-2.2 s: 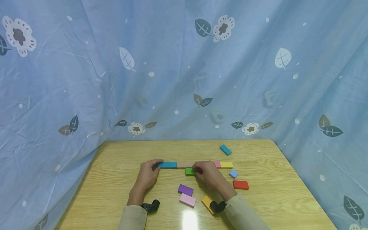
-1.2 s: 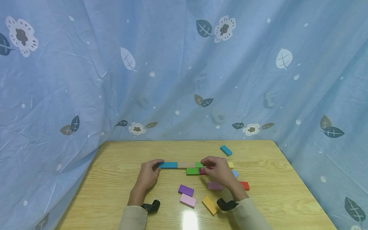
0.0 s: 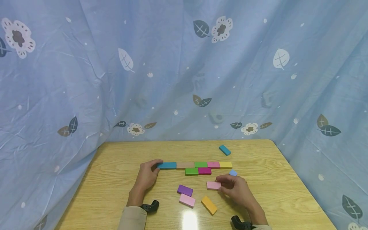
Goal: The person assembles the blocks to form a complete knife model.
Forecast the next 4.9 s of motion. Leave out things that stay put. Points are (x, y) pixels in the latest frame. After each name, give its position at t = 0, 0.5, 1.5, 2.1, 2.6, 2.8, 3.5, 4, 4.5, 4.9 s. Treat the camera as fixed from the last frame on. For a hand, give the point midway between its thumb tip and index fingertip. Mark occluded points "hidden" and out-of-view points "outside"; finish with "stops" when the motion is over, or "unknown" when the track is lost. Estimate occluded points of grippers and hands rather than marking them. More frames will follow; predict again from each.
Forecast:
pink rectangular block: (214, 185) (214, 185) (196, 181) (195, 182) (192, 179) stops
right hand: (218, 185) (219, 185) (201, 182) (197, 183) (195, 181) (194, 181) (194, 180) (190, 189) (193, 191) (192, 192)

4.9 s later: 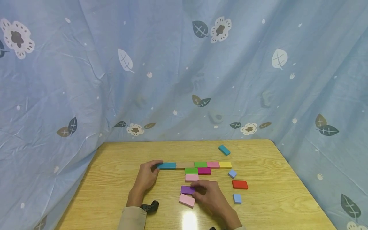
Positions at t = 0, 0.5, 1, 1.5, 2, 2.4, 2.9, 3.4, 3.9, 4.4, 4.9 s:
purple rectangular block: (189, 190) (194, 185) (213, 177) (207, 177) stops
right hand: (191, 192) (199, 185) (218, 177) (212, 178) (210, 177) (208, 178) (205, 179) (198, 178) (196, 178) (201, 179) (200, 196)

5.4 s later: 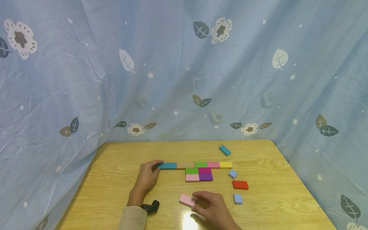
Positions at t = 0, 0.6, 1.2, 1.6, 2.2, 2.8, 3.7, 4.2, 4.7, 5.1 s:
pink rectangular block: (187, 201) (187, 200) (193, 187) stops
orange-yellow rectangular block: (209, 204) (209, 204) (209, 204) (209, 204) (209, 204) (209, 204) (209, 203) (209, 202) (220, 193) (215, 182)
left hand: (162, 166) (162, 166) (162, 166) (162, 166) (162, 166) (176, 166) (195, 186) stops
right hand: (193, 204) (190, 201) (196, 188) (193, 188) (193, 187) (209, 189) (210, 206) (210, 207) (225, 196) (220, 184)

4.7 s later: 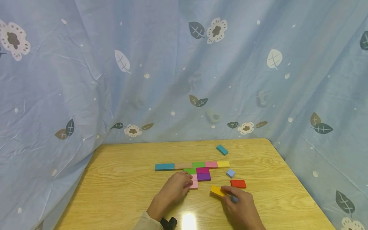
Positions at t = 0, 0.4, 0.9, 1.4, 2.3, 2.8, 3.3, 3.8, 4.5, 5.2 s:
orange-yellow rectangular block: (218, 192) (213, 182) (206, 183) stops
short teal block: (222, 149) (222, 149) (222, 149) (222, 149) (222, 149) (222, 149) (222, 149) (222, 150) (224, 150) (224, 161)
left hand: (192, 187) (192, 187) (192, 187) (192, 187) (195, 185) (202, 186) stops
right hand: (223, 195) (218, 183) (210, 184) (209, 184) (211, 178) (227, 153) (229, 148) (227, 149) (230, 150) (229, 162)

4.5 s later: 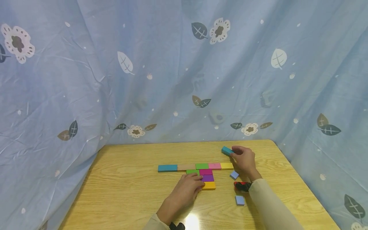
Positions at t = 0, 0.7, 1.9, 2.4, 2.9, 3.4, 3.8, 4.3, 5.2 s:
short teal block: (228, 151) (227, 163) (220, 172) stops
red rectangular block: (241, 185) (241, 185) (241, 185) (241, 185) (241, 185) (241, 185) (241, 185) (242, 185) (236, 176)
right hand: (233, 151) (233, 163) (224, 171) (223, 172) (223, 172) (234, 169) (243, 177) (247, 184) (241, 177)

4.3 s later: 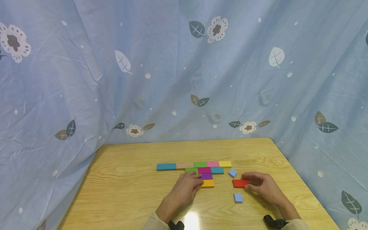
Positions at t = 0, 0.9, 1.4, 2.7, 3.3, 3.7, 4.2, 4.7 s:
red rectangular block: (240, 183) (235, 175) (224, 175) (219, 176) stops
right hand: (245, 182) (240, 175) (229, 175) (223, 176) (223, 172) (237, 163) (239, 167) (237, 170)

